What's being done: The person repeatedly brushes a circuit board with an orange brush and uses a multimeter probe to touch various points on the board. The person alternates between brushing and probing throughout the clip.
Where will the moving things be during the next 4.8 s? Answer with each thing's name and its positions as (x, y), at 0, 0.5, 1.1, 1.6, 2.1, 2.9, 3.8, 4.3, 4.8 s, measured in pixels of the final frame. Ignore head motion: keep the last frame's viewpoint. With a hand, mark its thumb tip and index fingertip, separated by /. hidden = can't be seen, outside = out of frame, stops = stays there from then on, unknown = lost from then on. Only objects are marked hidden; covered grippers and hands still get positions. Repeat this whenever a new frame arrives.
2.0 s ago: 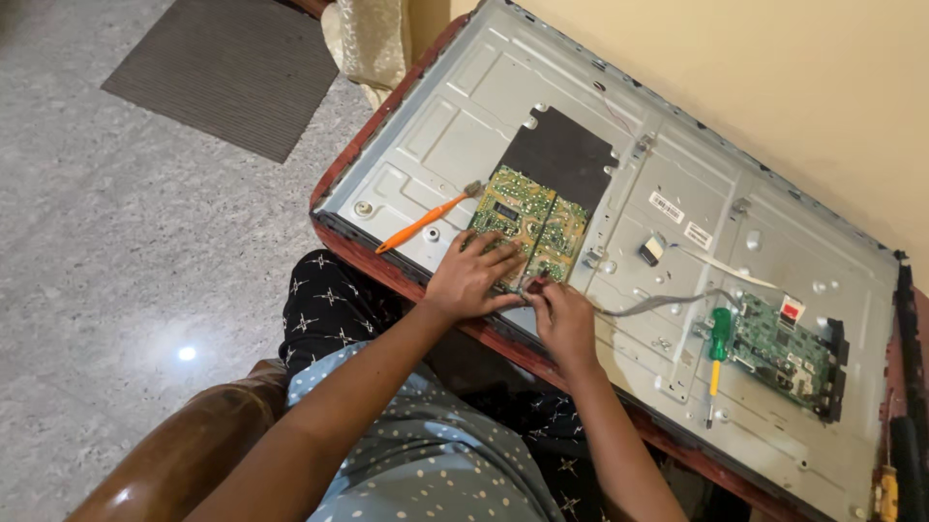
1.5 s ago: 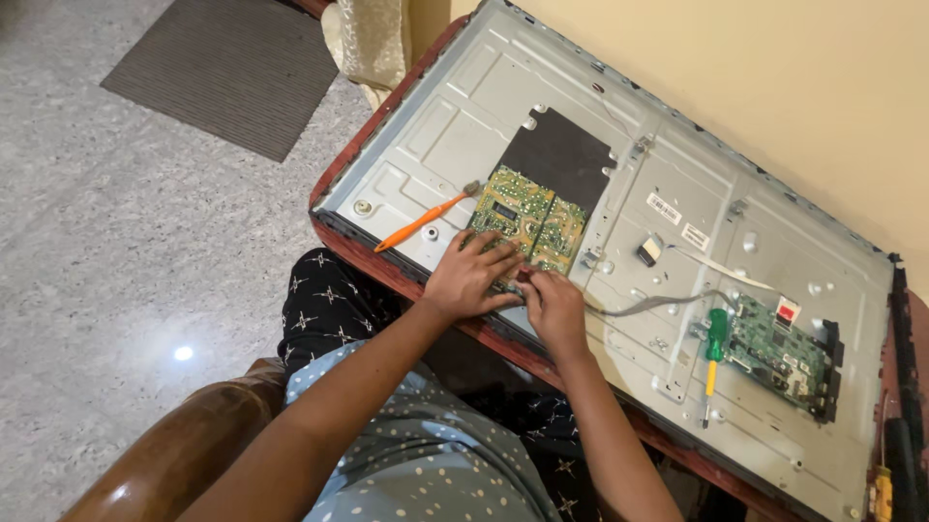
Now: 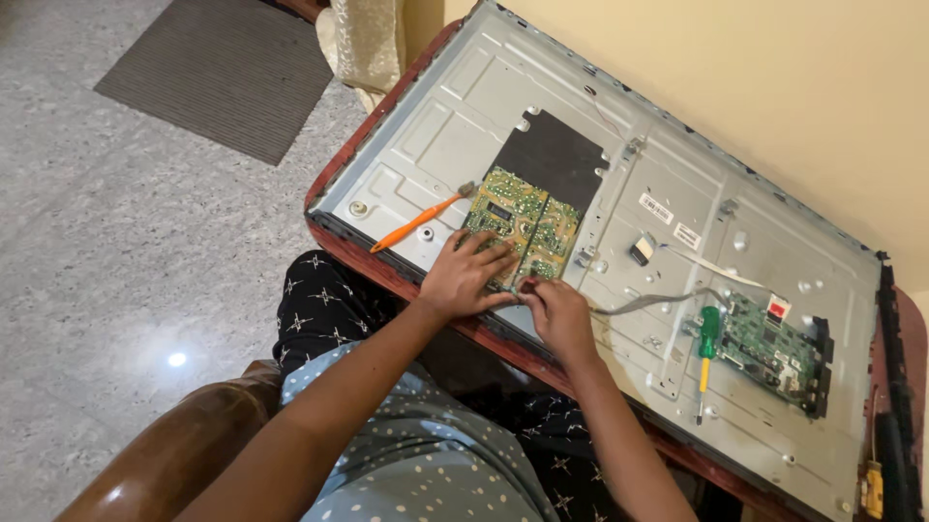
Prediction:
orange toothbrush: (422, 219) (422, 219) (422, 219) (422, 219) (422, 219) (422, 219) (438, 280) (480, 292) (479, 300)
red and black probe tool: (527, 287) (528, 284) (532, 271) (527, 269) (521, 257) (594, 284) (627, 311) stops
left hand: (512, 297)/(512, 252) (512, 297)/(511, 253) (509, 297)/(511, 251) (509, 297)/(509, 251) (510, 296)/(511, 252) (510, 298)/(507, 241) (425, 299)/(423, 266) (447, 316)/(450, 297) (456, 316)/(452, 298)
right hand: (520, 289)/(520, 279) (521, 294)/(530, 293) (522, 285)/(528, 284) (518, 279)/(525, 275) (519, 277)/(525, 272) (570, 278)/(575, 280) (603, 310)/(608, 307) stops

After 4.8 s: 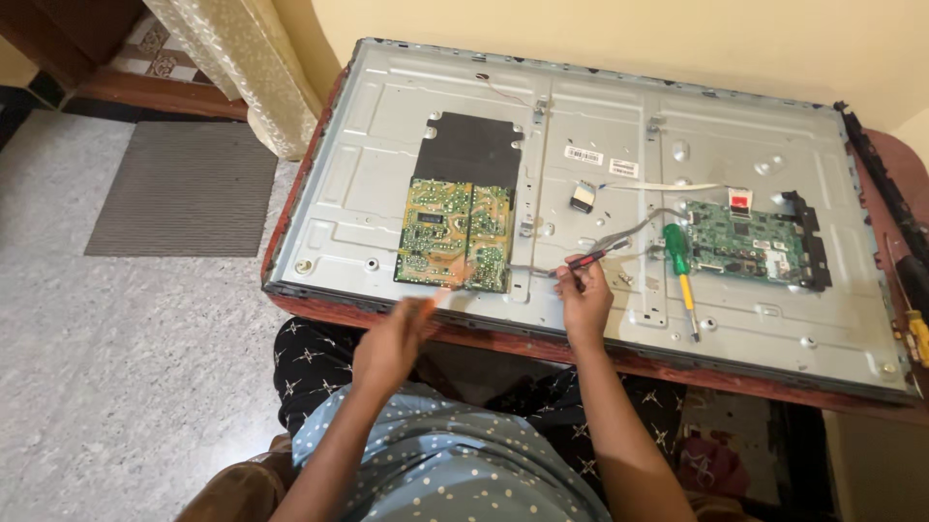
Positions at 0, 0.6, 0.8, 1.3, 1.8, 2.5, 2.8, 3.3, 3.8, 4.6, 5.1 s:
orange toothbrush: (436, 299) (434, 300) (458, 328) (376, 229) (364, 238) stops
red and black probe tool: (586, 261) (582, 260) (582, 260) (584, 260) (590, 261) (567, 256) (601, 266) (603, 281) (551, 253) (512, 244) (511, 246)
left hand: (423, 320)/(416, 305) (420, 322)/(412, 310) (426, 343)/(435, 330) (365, 245)/(368, 228) (425, 282)/(397, 248) (413, 274)/(414, 267) (456, 302)/(437, 287) (504, 278)/(484, 269) (494, 286)/(475, 234) (503, 289)/(491, 226) (504, 283)/(498, 236)
right hand: (561, 268)/(567, 262) (558, 268)/(564, 263) (558, 269)/(564, 262) (560, 270)/(566, 263) (563, 265)/(570, 258) (540, 264)/(545, 258) (569, 270)/(577, 264) (572, 288)/(579, 279) (534, 267)/(536, 258) (509, 262)/(510, 250) (507, 261)/(513, 254)

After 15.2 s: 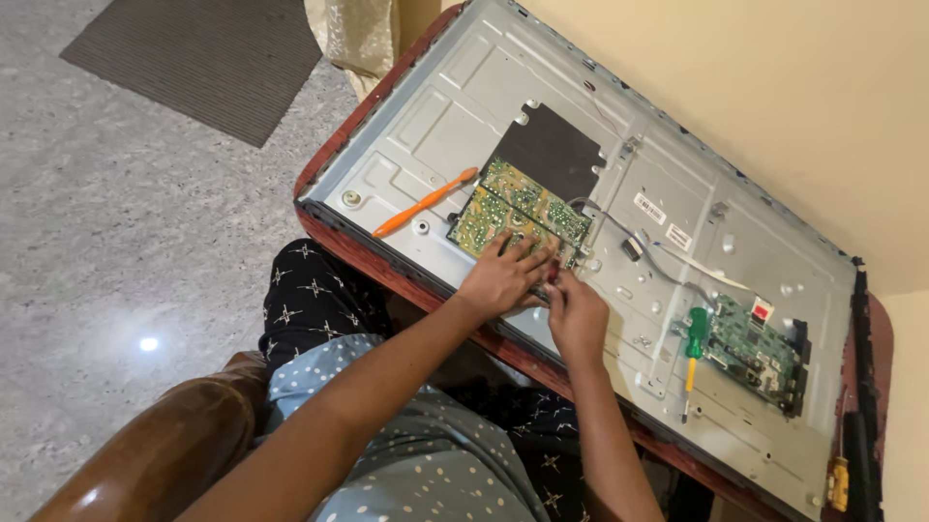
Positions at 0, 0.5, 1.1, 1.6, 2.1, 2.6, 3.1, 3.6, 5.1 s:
orange toothbrush: (425, 203) (425, 203) (425, 203) (425, 203) (431, 200) (423, 173) (479, 242) (498, 269) (466, 248)
red and black probe tool: (553, 271) (569, 277) (559, 280) (588, 280) (653, 321) (649, 321) (647, 320) (643, 324) (538, 384)
left hand: (538, 303)/(550, 260) (540, 304)/(551, 259) (539, 303)/(552, 258) (543, 305)/(555, 258) (450, 229)/(460, 200) (412, 199)/(412, 184) (467, 267)/(479, 241) (479, 290)/(493, 268) (452, 272)/(463, 249)
right hand: (550, 287)/(553, 282) (555, 291)/(558, 286) (552, 281)/(560, 268) (572, 290)/(576, 287) (625, 318)/(631, 315) (623, 315)/(629, 312) (621, 318)/(625, 313) (615, 326)/(617, 324) (548, 388)/(549, 359)

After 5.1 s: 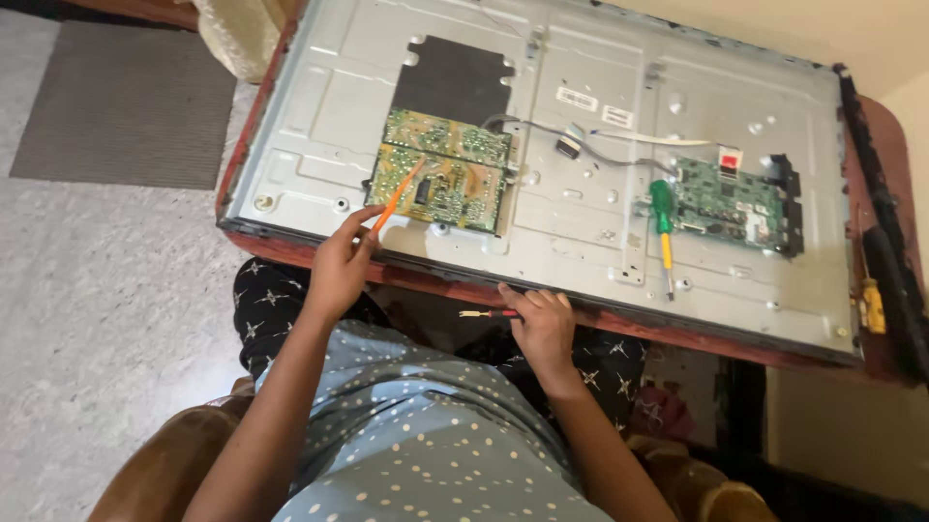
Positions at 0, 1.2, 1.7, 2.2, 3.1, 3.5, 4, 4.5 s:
orange toothbrush: (389, 207) (463, 257) (439, 248) (440, 242) (444, 253) (436, 240) (434, 219) (335, 152)
red and black probe tool: (501, 313) (578, 206) (571, 210) (572, 209) (567, 212) (570, 215) (568, 212) (584, 216)
left hand: (375, 235)/(379, 209) (436, 274)/(454, 252) (422, 265)/(447, 245) (418, 261)/(437, 241) (423, 267)/(444, 248) (418, 258)/(432, 241) (409, 246)/(420, 222) (323, 167)/(320, 156)
right hand: (514, 314)/(503, 286) (563, 201)/(549, 206) (557, 204)/(544, 211) (558, 204)/(545, 211) (556, 205)/(543, 212) (556, 208)/(545, 216) (555, 206)/(542, 215) (570, 209)/(541, 218)

